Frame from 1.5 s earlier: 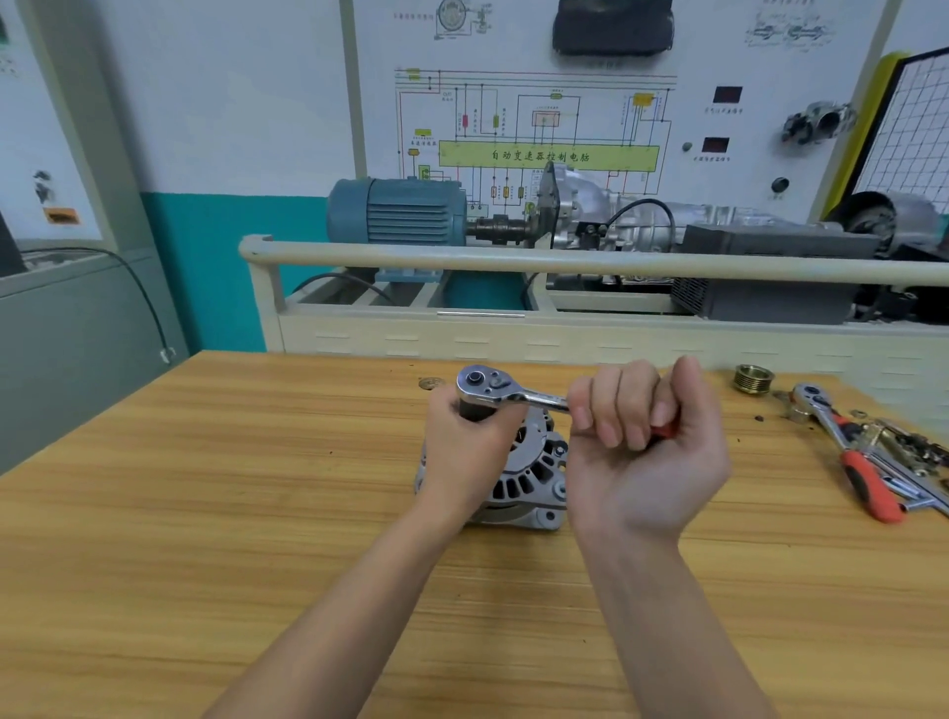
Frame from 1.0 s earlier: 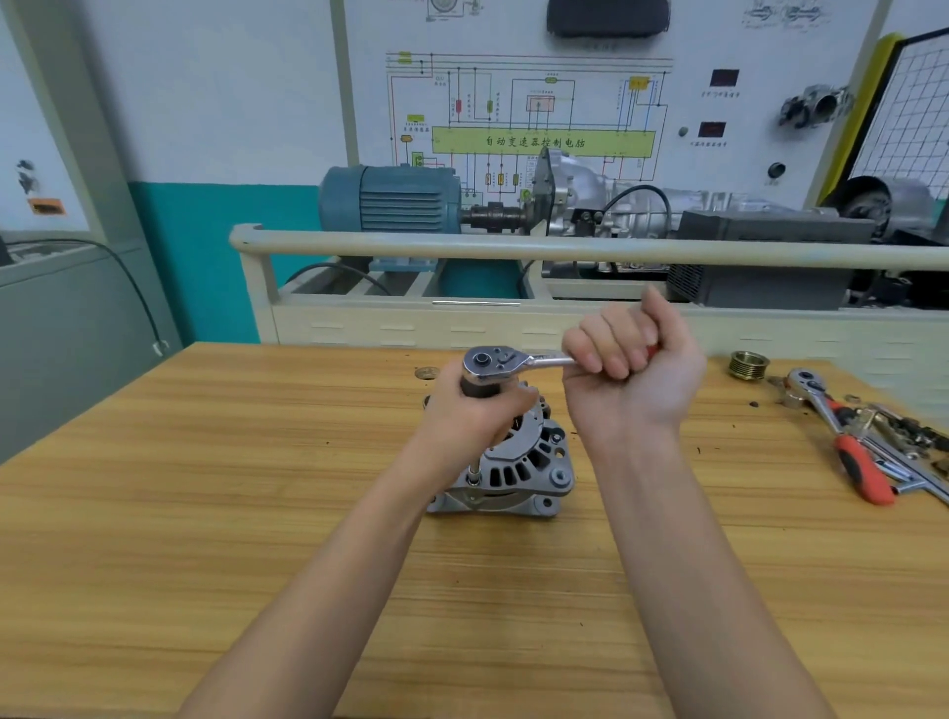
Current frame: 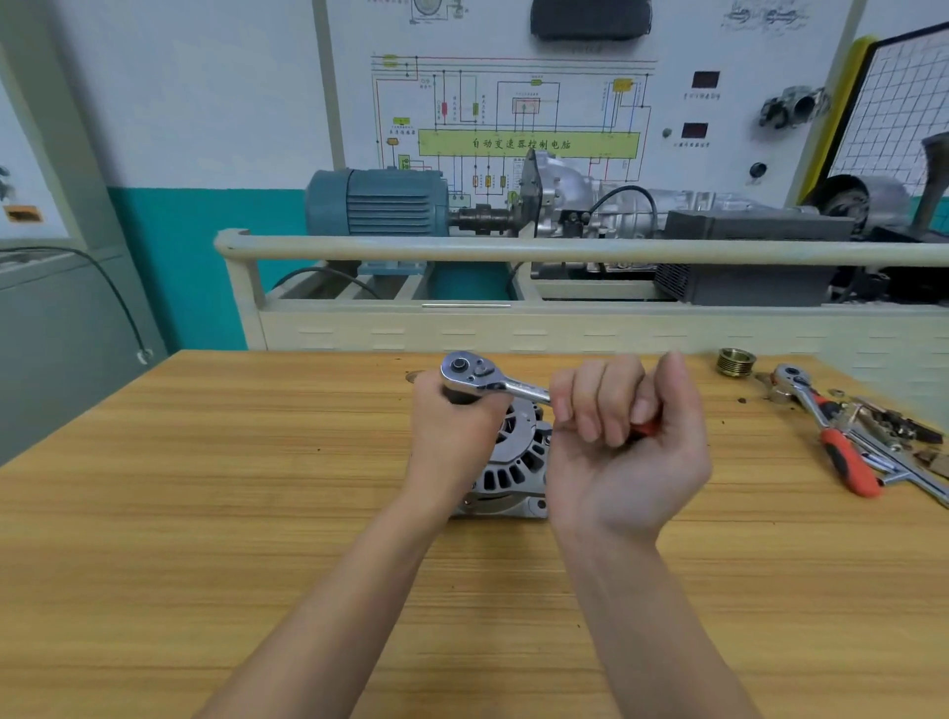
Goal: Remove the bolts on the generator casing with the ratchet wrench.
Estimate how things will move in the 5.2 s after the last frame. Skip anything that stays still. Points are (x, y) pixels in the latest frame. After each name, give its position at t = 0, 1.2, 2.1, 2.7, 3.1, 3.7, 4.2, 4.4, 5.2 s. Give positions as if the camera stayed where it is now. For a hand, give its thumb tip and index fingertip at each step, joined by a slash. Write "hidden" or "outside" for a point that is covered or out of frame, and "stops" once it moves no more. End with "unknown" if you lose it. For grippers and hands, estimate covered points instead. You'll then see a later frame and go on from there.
red-handled ratchet wrench with socket extension: (552, 399) (538, 357) (553, 353) (552, 359) (541, 334) (543, 329) (555, 316) (562, 313) (539, 323)
left hand: (496, 388)/(475, 404) (541, 411)/(494, 437) (536, 394)/(492, 422) (518, 381)/(478, 418) (514, 363)/(491, 398) (533, 396)/(503, 404) (547, 378)/(508, 386) (549, 367)/(516, 375) (523, 347)/(490, 362)
right hand: (649, 350)/(639, 421) (586, 273)/(618, 318) (607, 277)/(630, 327) (620, 291)/(640, 354) (595, 258)/(618, 310) (604, 255)/(616, 308) (605, 252)/(618, 301) (615, 254)/(622, 301) (605, 279)/(606, 326)

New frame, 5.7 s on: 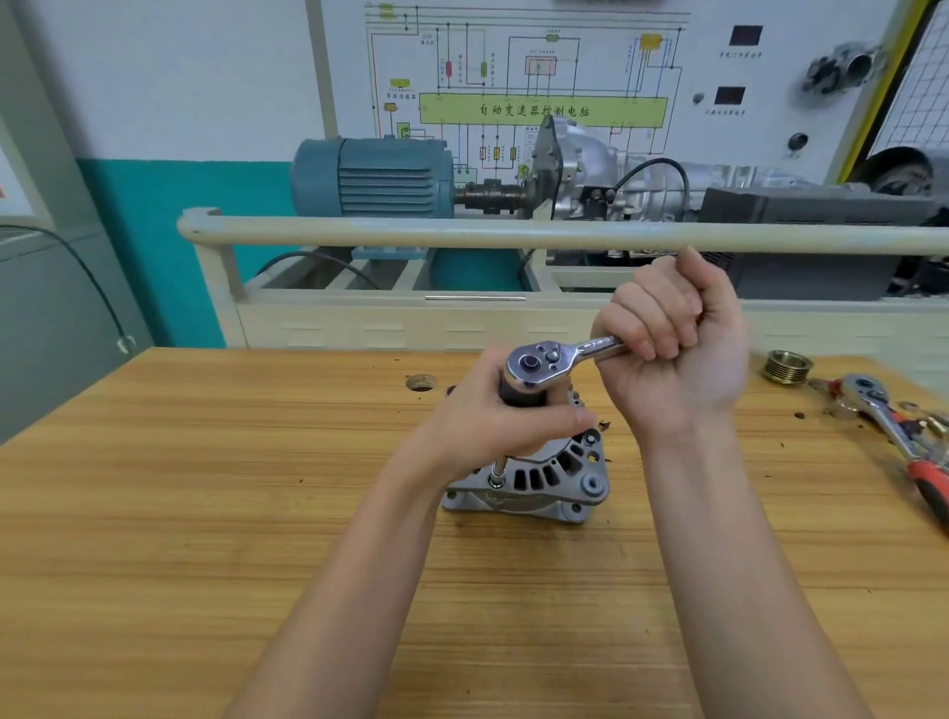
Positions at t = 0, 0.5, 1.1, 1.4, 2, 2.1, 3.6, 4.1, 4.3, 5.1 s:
red-handled ratchet wrench with socket extension: (601, 347) (608, 345) (607, 324) (640, 353) (635, 341) (619, 338) (605, 319) (601, 333) (605, 323) (614, 316)
silver generator (alternator): (525, 454) (525, 454) (525, 454) (539, 430) (528, 422) (520, 418) (522, 426) stops
left hand: (596, 411)/(549, 427) (554, 356)/(528, 387) (561, 338)/(538, 376) (586, 351)/(568, 369) (581, 336)/(563, 360) (566, 331)/(543, 357) (588, 368)/(547, 386) (562, 345)/(533, 365) (577, 371)/(540, 390) (579, 384)/(548, 398)
right hand: (657, 257)/(684, 316) (720, 280)/(725, 360) (684, 251)/(697, 310) (549, 452)/(544, 353) (527, 471)/(519, 367) (519, 466)/(518, 365) (688, 234)/(700, 298) (697, 286)/(704, 355) (676, 237)/(690, 304) (687, 248)/(643, 291)

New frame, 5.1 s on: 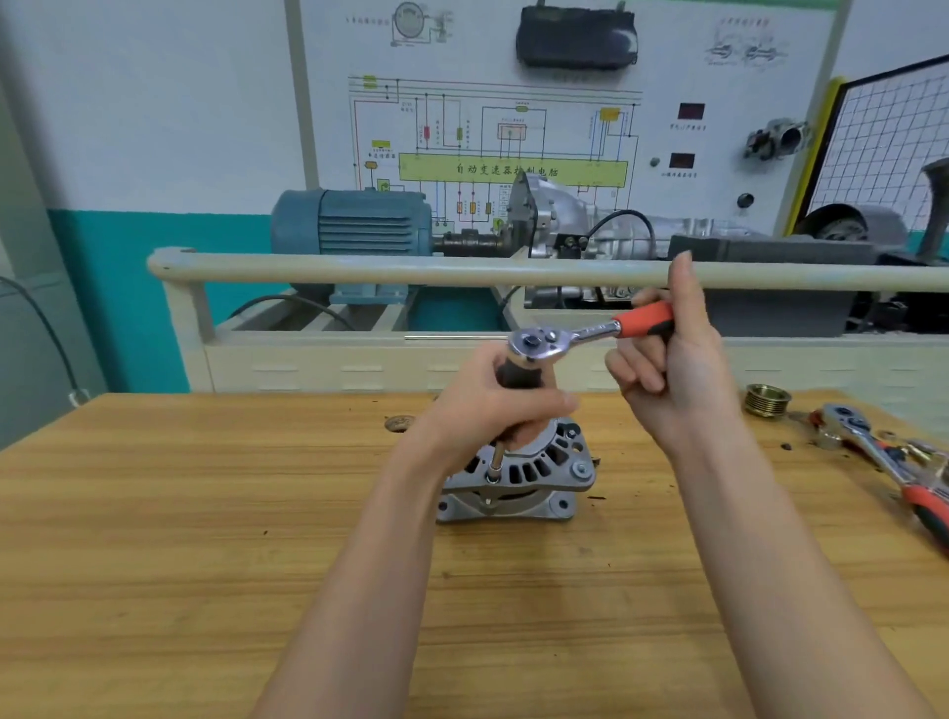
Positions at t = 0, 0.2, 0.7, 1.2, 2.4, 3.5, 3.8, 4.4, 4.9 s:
red-handled ratchet wrench with socket extension: (608, 329) (609, 332) (593, 322) (614, 326) (614, 327) (596, 312) (576, 299) (608, 331) (584, 310)
left hand: (575, 402)/(544, 416) (571, 383)/(531, 402) (578, 398)/(541, 416) (545, 364)/(525, 375) (583, 386)/(546, 404) (583, 392)/(539, 409) (565, 374)/(530, 394) (584, 379)/(548, 402) (570, 382)/(536, 403)
right hand: (676, 259)/(635, 304) (642, 279)/(658, 321) (631, 284)/(622, 285) (694, 263)/(701, 307) (609, 324)/(590, 323) (571, 320)/(587, 283) (614, 277)/(633, 234) (709, 239)/(695, 306) (649, 236)/(628, 278)

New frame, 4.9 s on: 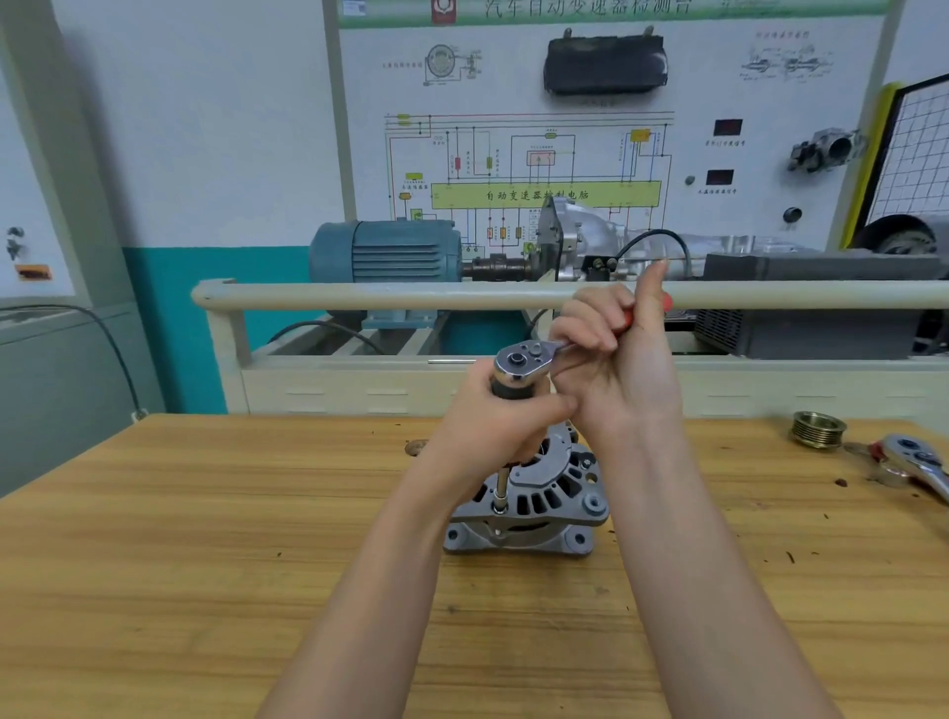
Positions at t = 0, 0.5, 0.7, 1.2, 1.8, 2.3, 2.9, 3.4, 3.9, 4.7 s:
red-handled ratchet wrench with socket extension: (584, 335) (598, 355) (588, 350) (604, 368) (611, 357) (589, 349) (605, 350) (603, 357) (608, 347) (603, 354)
left hand: (571, 409)/(531, 432) (559, 412)/(519, 425) (587, 441)/(537, 453) (539, 381)/(523, 392) (554, 400)/(526, 406) (575, 423)/(527, 443) (562, 430)/(529, 433) (545, 379)/(526, 390) (555, 394)/(526, 410) (542, 383)/(520, 404)
right hand: (654, 257)/(629, 301) (624, 287)/(655, 354) (609, 263)/(635, 320) (626, 305)/(654, 376) (639, 286)/(671, 346) (601, 272)/(646, 326) (622, 271)/(664, 331) (642, 281)/(651, 354) (641, 275)/(667, 337) (640, 281)/(654, 350)

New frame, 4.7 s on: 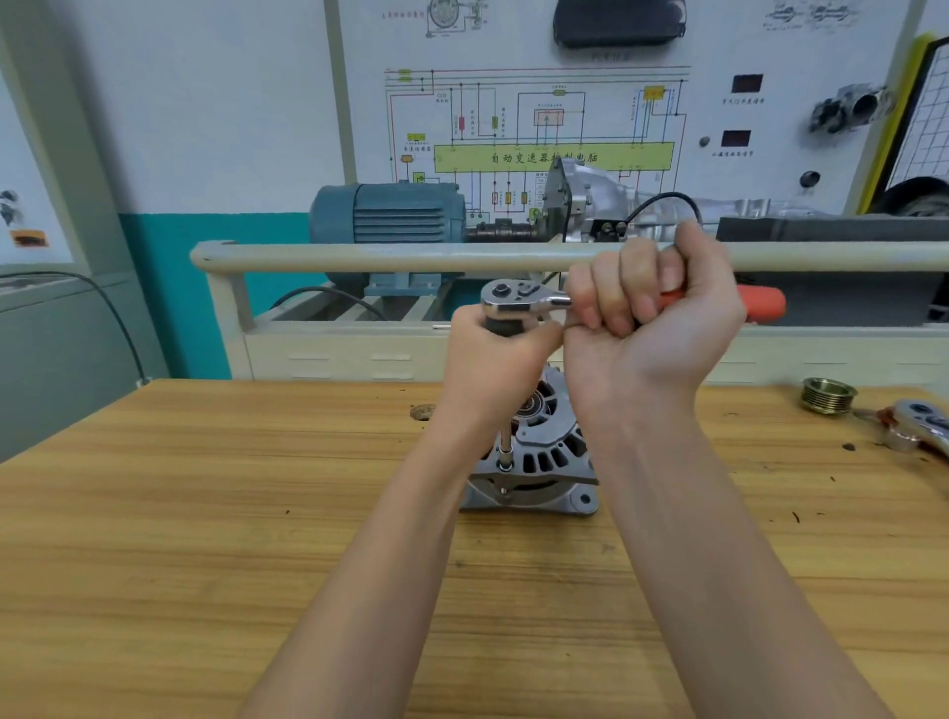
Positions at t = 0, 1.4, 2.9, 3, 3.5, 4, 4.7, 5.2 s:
left hand: (553, 338)/(532, 355) (590, 394)/(540, 397) (563, 337)/(536, 349) (552, 329)/(526, 342) (559, 334)/(534, 344) (571, 355)/(537, 363) (565, 333)/(537, 345) (572, 360)/(536, 372)
right hand: (661, 223)/(677, 293) (622, 209)/(663, 274) (659, 221)/(682, 277) (656, 218)/(674, 278) (660, 220)/(682, 277) (646, 209)/(679, 272) (662, 216)/(687, 277) (642, 209)/(675, 272)

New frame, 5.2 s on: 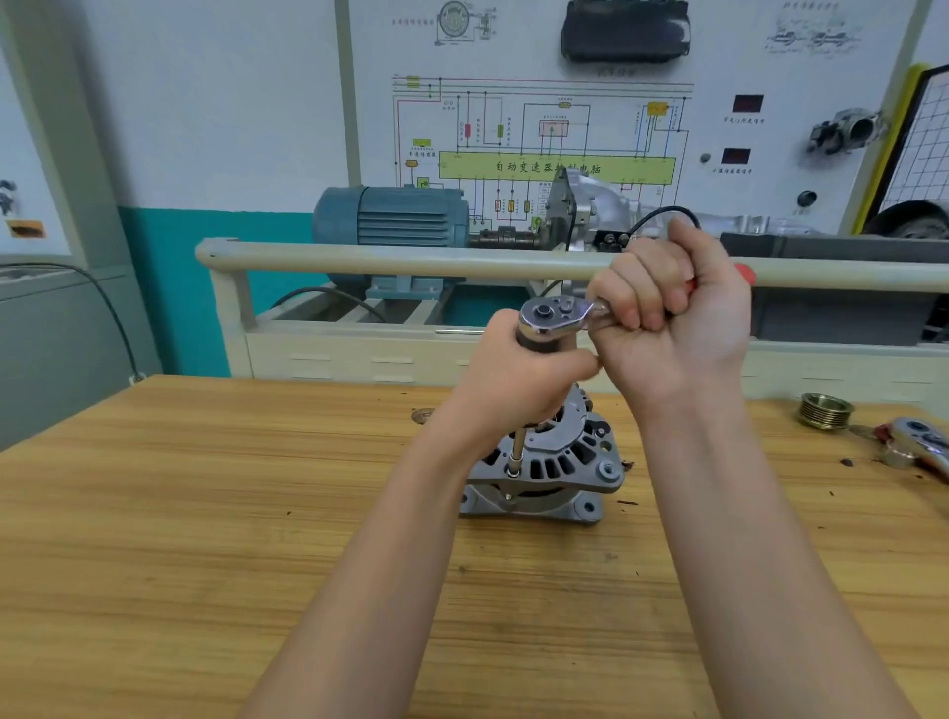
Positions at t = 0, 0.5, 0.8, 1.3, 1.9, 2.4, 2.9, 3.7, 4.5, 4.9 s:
red-handled ratchet wrench with socket extension: (629, 301) (631, 307) (640, 307) (644, 303) (648, 307) (630, 303) (622, 300) (641, 300) stops
left hand: (587, 367)/(554, 378) (612, 388)/(570, 404) (574, 336)/(548, 350) (586, 364)/(558, 369) (567, 353)/(552, 364) (598, 393)/(562, 408) (593, 393)/(556, 404) (580, 350)/(553, 360) (565, 346)/(538, 352) (582, 355)/(551, 365)
right hand: (662, 220)/(696, 283) (648, 222)/(685, 286) (685, 233)/(699, 296) (671, 233)/(707, 288) (686, 239)/(711, 293) (652, 226)/(686, 282) (645, 220)/(686, 279) (677, 230)/(702, 284) (673, 227)/(689, 288) (675, 221)/(703, 281)

